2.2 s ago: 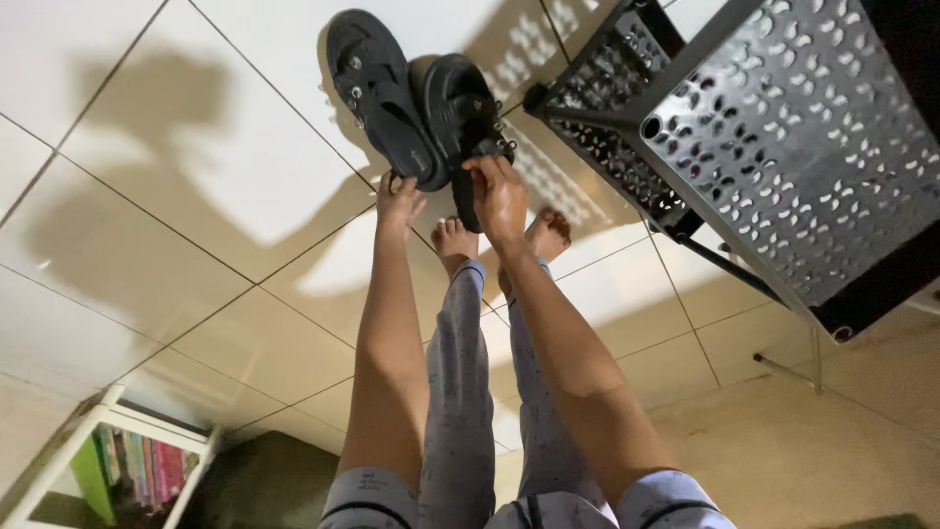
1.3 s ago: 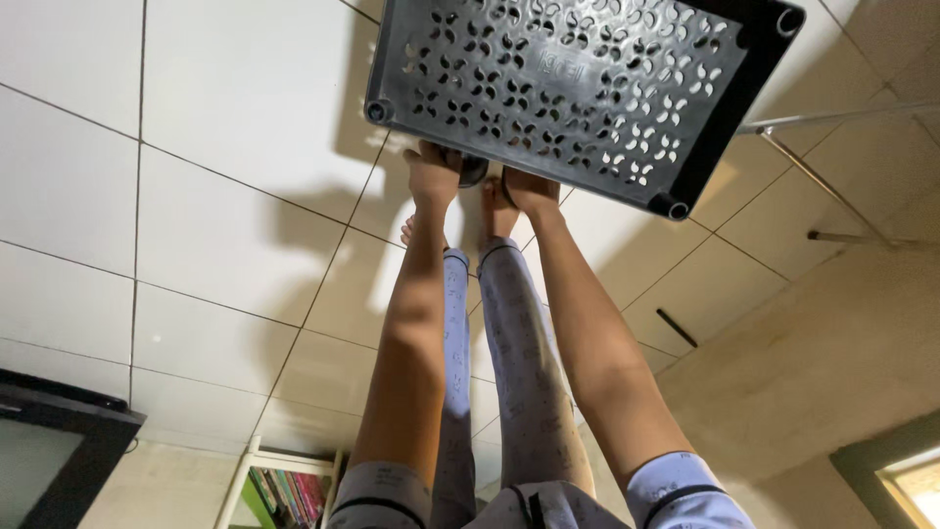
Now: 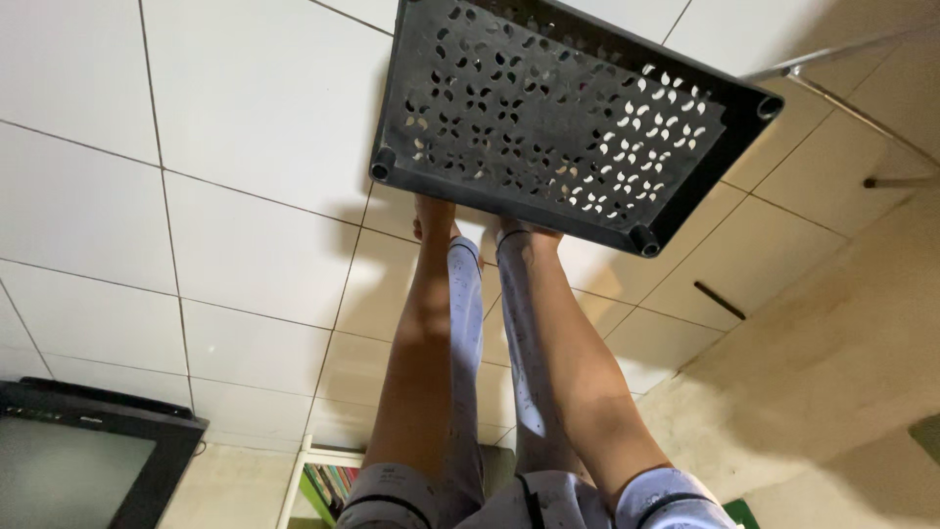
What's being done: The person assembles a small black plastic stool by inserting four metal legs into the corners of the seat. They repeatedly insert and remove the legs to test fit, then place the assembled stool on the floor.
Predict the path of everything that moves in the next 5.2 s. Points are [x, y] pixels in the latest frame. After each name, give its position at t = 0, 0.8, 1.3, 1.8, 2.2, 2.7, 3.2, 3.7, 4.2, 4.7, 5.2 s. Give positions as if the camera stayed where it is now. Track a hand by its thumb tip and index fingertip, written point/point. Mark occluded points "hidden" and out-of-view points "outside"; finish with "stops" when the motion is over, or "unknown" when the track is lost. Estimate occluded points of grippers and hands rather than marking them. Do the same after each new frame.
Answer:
black tube leg: hidden outside outside outside outside outside outside outside outside [533, 428] [506, 281]
left hand: [450, 179]/[424, 169] [451, 334]/[413, 293] [685, 432]/[685, 376] outside outside outside outside outside outside [443, 396]/[401, 360] [460, 238]/[448, 233]
right hand: [539, 189]/[544, 181] [545, 408]/[541, 373] outside outside outside outside outside outside outside [582, 424]/[552, 391] [536, 300]/[528, 275]

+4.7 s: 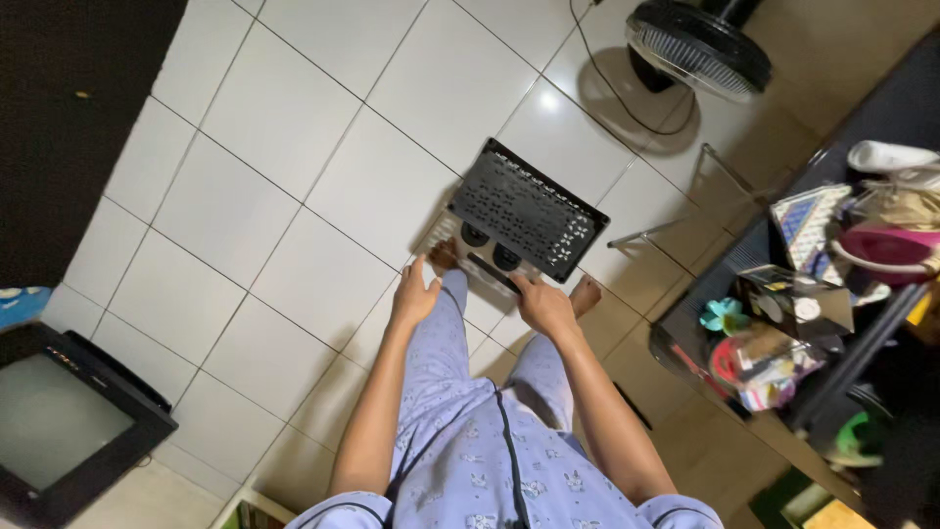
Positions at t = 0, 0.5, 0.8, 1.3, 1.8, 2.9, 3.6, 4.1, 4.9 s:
black tube leg: [496, 276] [498, 230] [512, 223] [513, 236] [508, 225] [499, 217] [457, 226] stops
black tube leg: [855, 359] [855, 359] [855, 359] [855, 359] [855, 359] [855, 359] [855, 359] [855, 359] [811, 377]
left hand: [441, 280]/[422, 252] [472, 235]/[464, 233] [492, 215]/[493, 224] [501, 209]/[505, 206] [503, 207]/[507, 203] [505, 205]/[509, 204] [461, 229]/[456, 223] [537, 275]/[542, 262] [766, 387]/[779, 364]
right hand: [524, 294]/[511, 273] [514, 256]/[513, 243] [524, 244]/[521, 229] [502, 233]/[514, 223] [509, 219]/[504, 226] [500, 216]/[499, 222] [503, 236]/[511, 230] [603, 283]/[616, 255] [776, 396]/[802, 391]

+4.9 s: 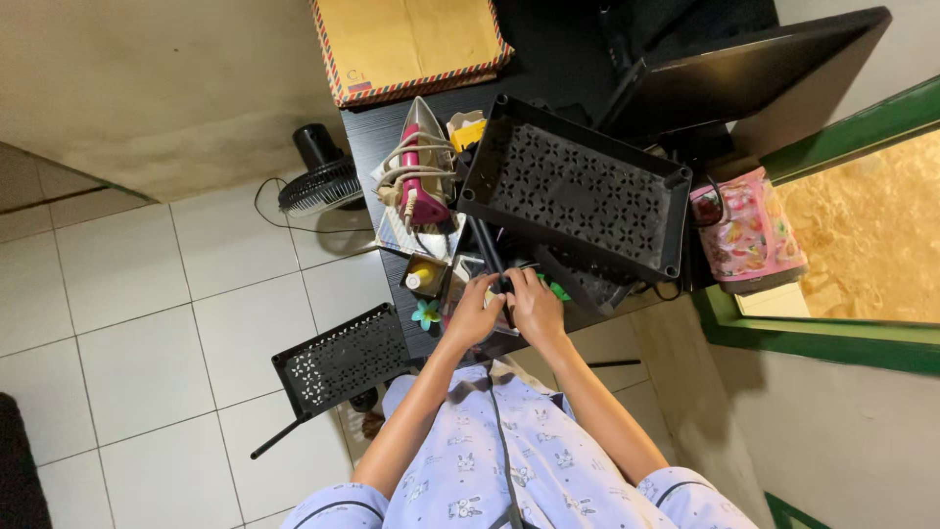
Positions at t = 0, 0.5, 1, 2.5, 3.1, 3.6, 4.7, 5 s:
black plastic tiered rack: [344, 361] [344, 361] [344, 361] [400, 366] [409, 353] stops
black tube leg: [492, 267] [512, 279] [390, 333] [296, 374] [305, 368] [325, 366] [317, 369] [331, 368]
left hand: [501, 298]/[496, 275] [502, 286]/[494, 267] [395, 307]/[416, 302] [349, 398]/[337, 382] [361, 386]/[350, 380] [358, 373]/[350, 368] [352, 364]/[345, 361] [353, 366]/[346, 364]
right hand: [508, 297]/[508, 277] [526, 306]/[512, 288] [430, 381]/[397, 369] [317, 370]/[317, 367] [321, 376]/[317, 362] [332, 371]/[339, 362] [334, 369]/[328, 356] [336, 366]/[343, 357]

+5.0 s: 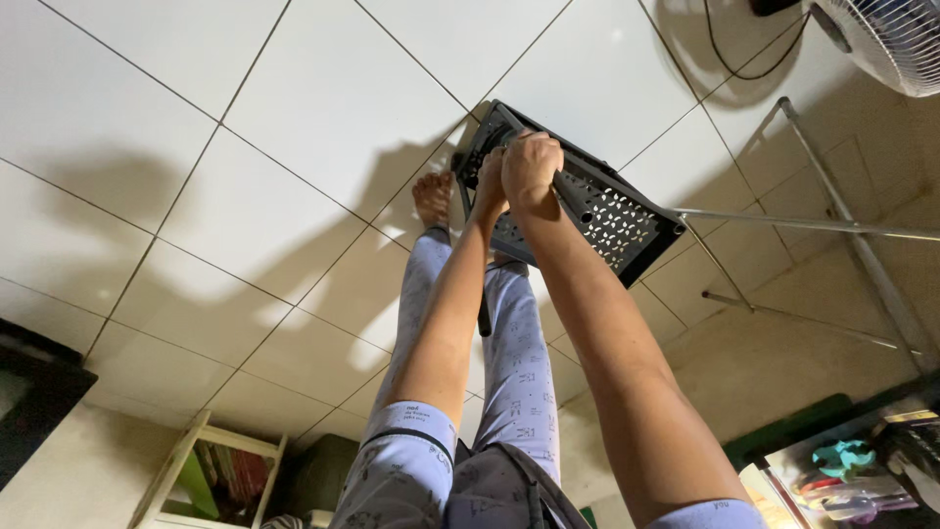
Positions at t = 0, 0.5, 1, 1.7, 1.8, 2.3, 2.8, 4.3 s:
black plastic tiered rack: [576, 203] [575, 210] [566, 207] [545, 204] [555, 199] [586, 199] [527, 189] [529, 153]
black tube leg: [483, 307] [483, 307] [483, 307] [554, 332] [566, 336] [632, 360] [810, 307] [810, 307]
black tube leg: [555, 181] [547, 185] [535, 160] [518, 105] stops
left hand: [527, 164]/[515, 143] [520, 166]/[508, 147] [505, 161]/[498, 139] [464, 193]/[475, 192] [467, 189]/[476, 189] [465, 200]/[477, 192] [442, 207]/[428, 165] [433, 205]/[425, 185]
right hand: [519, 145]/[538, 146] [512, 154]/[528, 141] [485, 183]/[496, 146] [531, 301]/[527, 292] [535, 316]/[535, 302] [557, 300]/[563, 282] [558, 246]/[587, 237] [533, 222]/[561, 217]

